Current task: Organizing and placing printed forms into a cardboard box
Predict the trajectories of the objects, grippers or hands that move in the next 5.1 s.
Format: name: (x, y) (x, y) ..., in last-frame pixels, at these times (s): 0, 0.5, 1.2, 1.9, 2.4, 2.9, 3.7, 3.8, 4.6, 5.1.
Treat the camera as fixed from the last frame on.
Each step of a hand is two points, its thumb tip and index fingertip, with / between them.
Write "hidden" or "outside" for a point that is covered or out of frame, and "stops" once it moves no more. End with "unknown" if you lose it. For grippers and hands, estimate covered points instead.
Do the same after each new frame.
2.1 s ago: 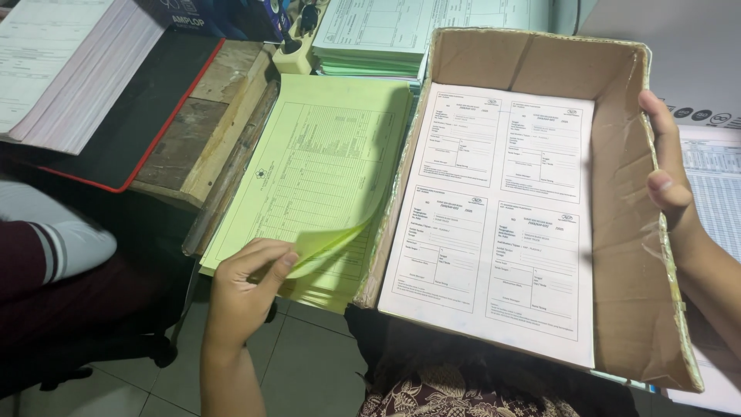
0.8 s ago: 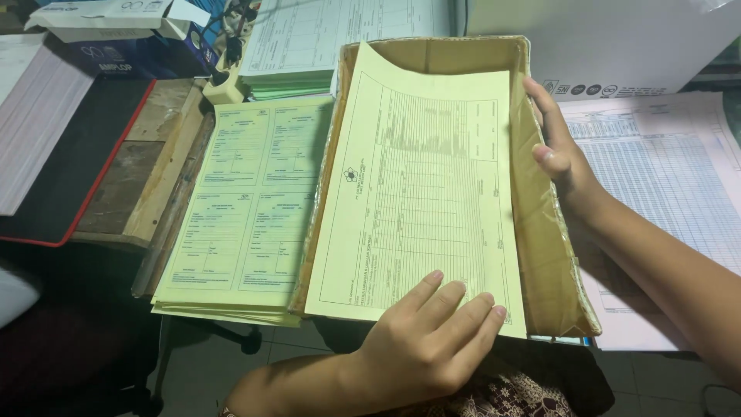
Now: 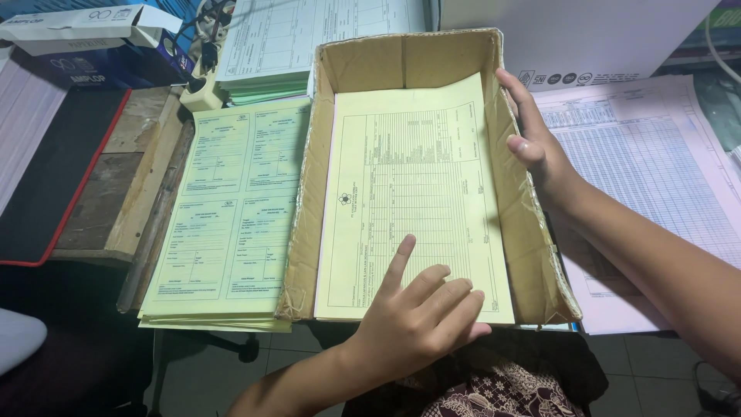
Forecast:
pink form with blue grid: (634, 185) (634, 185) (634, 185) (634, 185) (645, 199) (649, 200) (649, 195) (653, 196) (522, 177) (454, 190)
left hand: (494, 325)/(473, 299) (496, 324)/(464, 309) (499, 326)/(470, 305) (481, 331)/(474, 305) (486, 317)/(475, 306) (449, 363)/(473, 347) (458, 270)/(467, 245) (458, 267)/(467, 241) (471, 282)/(492, 253) (378, 284)/(370, 286)
right hand: (511, 138)/(497, 74) (514, 137)/(500, 73) (513, 138)/(500, 74) (573, 115)/(569, 128) (562, 189)/(601, 204) (605, 176)/(649, 196) (565, 177)/(633, 189) (571, 168)/(643, 186) (400, 119)/(374, 98) (352, 159)/(345, 81)

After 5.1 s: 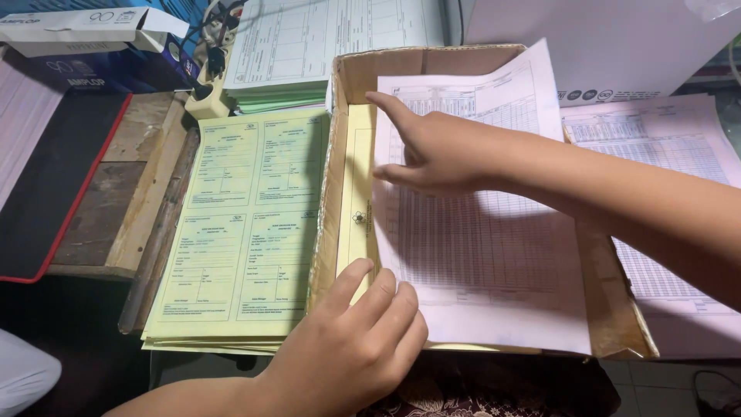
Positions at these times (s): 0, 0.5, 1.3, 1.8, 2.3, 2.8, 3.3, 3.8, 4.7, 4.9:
open cardboard box: (461, 203) (461, 203) (448, 198) (446, 199) (443, 202) (439, 203) (433, 204) (440, 205) stops
pink form with blue grid: (480, 208) (430, 209) (427, 213) stops
yellow four-panel form: (245, 220) (245, 220) (245, 220) (245, 220) (245, 220) (245, 220) (245, 220) (245, 222) (240, 186) (347, 195)
left hand: (411, 315)/(400, 314) (346, 301)/(336, 332) (328, 320)/(322, 342) (363, 359)/(365, 307) (350, 360)/(324, 293) (349, 346)/(324, 300) (284, 347)/(282, 295) (247, 328)/(244, 305) (230, 352)/(209, 312) (438, 329)/(434, 322)
right hand: (376, 176)/(368, 92) (506, 386)/(506, 300) (504, 361)/(492, 295) (499, 366)/(492, 290) (521, 268)/(510, 155) (532, 357)/(503, 254) (521, 353)/(513, 262) (568, 372)/(528, 231) (506, 223)/(500, 207) (517, 180)/(493, 170)

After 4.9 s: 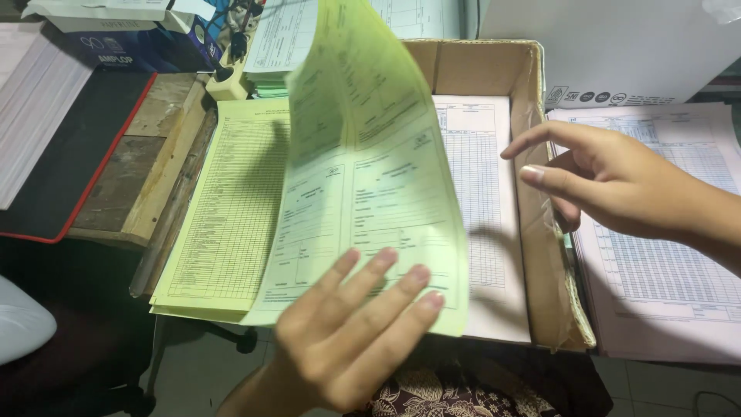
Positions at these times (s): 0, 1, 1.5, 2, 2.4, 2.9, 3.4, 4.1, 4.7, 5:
open cardboard box: (461, 197) (461, 197) (447, 188) (442, 190) (442, 188) (439, 188) (453, 197) stops
yellow four-panel form: (361, 180) (434, 203) (435, 200) (434, 199) (434, 199) (434, 199) (436, 198) (435, 199) (429, 198) (429, 198)
pink form with blue grid: (662, 237) (662, 237) (662, 237) (662, 237) (662, 237) (662, 237) (662, 237) (685, 221) (696, 224) (698, 227)
left hand: (440, 308)/(437, 301) (496, 313)/(507, 309) (513, 349)/(504, 330) (344, 340)/(278, 227) (365, 326)/(290, 238) (505, 358)/(504, 310) (475, 299)/(486, 275) (491, 345)/(501, 289) (471, 341)/(505, 303) (497, 323)/(531, 297)
right hand: (529, 176)/(506, 166) (531, 212)/(524, 176) (535, 226)/(519, 185) (570, 383)/(563, 241) (539, 351)/(555, 245) (532, 346)/(554, 246) (654, 282)/(640, 236) (649, 238)/(649, 261) (660, 233)/(694, 267) (668, 234)/(717, 265)

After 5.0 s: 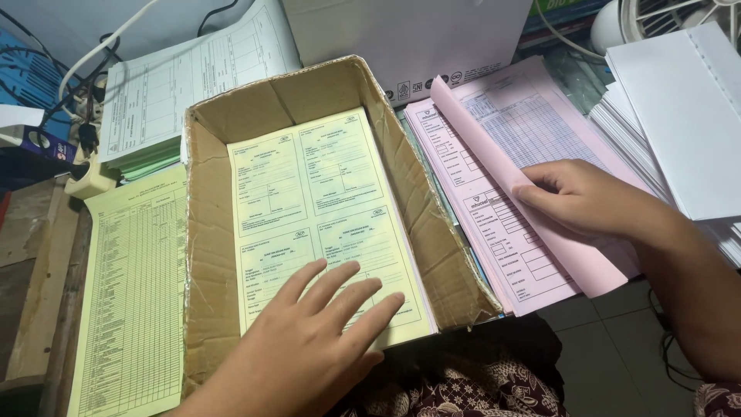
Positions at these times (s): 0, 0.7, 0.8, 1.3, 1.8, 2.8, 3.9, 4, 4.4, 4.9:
open cardboard box: (318, 226) (318, 226) (318, 226) (318, 226) (318, 226) (309, 206) (352, 207) (335, 212) (325, 215) (316, 222)
pink form with blue grid: (535, 174) (529, 168) (530, 167) (416, 176) (340, 221) (328, 241) (324, 231) stops
left hand: (373, 335)/(393, 299) (413, 298)/(411, 267) (410, 300)/(404, 271) (403, 252)/(421, 253) (264, 239)/(258, 147) (296, 390)/(285, 296) (256, 390)/(176, 319) (243, 390)/(127, 317) (249, 388)/(206, 359) (248, 395)/(208, 342)
right hand: (513, 188)/(556, 202) (495, 172)/(536, 198) (494, 172)/(535, 197) (421, 251)/(419, 255) (378, 362)/(342, 262) (411, 182)/(358, 112) (436, 143)/(419, 118) (433, 143)/(418, 134) (396, 176)/(389, 151) (387, 226)/(367, 188)

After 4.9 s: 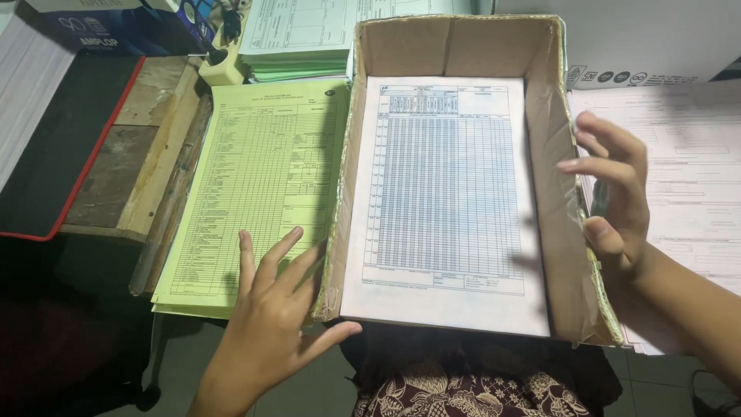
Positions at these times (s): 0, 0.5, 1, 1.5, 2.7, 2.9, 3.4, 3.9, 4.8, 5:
open cardboard box: (463, 185) (478, 187) (478, 187) (478, 187) (478, 187) (478, 187) (470, 180) stops
yellow checklist form: (259, 188) (259, 188) (259, 188) (257, 185) (373, 183) (425, 188) (453, 193) stops
left hand: (361, 331)/(333, 266) (346, 354)/(306, 270) (289, 305)/(291, 277) (248, 274)/(244, 270) (492, 334)/(484, 325) (530, 328)/(522, 323) (539, 317)/(538, 322) (541, 336)/(528, 311) (394, 326)/(341, 246) (393, 325)/(338, 248)
right hand: (596, 217)/(570, 168) (539, 295)/(520, 243) (498, 325)/(467, 264) (485, 323)/(451, 254) (572, 237)/(560, 211) (628, 186)/(608, 137) (617, 153)/(594, 105) (621, 151)/(603, 108) (564, 188)/(566, 137) (578, 179)/(563, 141)

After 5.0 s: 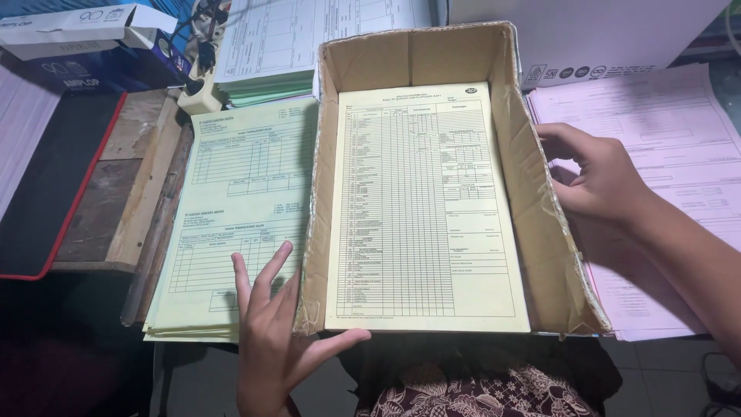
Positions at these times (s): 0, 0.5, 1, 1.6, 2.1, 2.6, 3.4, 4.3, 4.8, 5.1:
yellow checklist form: (421, 202) (421, 202) (421, 202) (422, 205) (413, 200) (430, 206) (442, 209) stops
pink form with text sections: (654, 188) (654, 188) (654, 188) (654, 188) (654, 188) (654, 188) (659, 216) (671, 211) (660, 217) (627, 234)
left hand: (373, 333)/(311, 261) (366, 338)/(320, 254) outside/(309, 355) (467, 316)/(475, 285) (390, 270)/(404, 254) (490, 340)/(481, 310) (493, 345)/(492, 277) (496, 346)/(492, 279) (515, 381)/(491, 289) (474, 353)/(498, 367)
right hand: (544, 175)/(525, 139) (545, 173)/(522, 173) (532, 184)/(519, 182) (529, 189)/(519, 186) (530, 190)/(515, 179) (527, 193)/(519, 187) (581, 177)/(592, 182) (586, 148)/(611, 179) (606, 130)/(646, 170) (489, 132)/(476, 166)

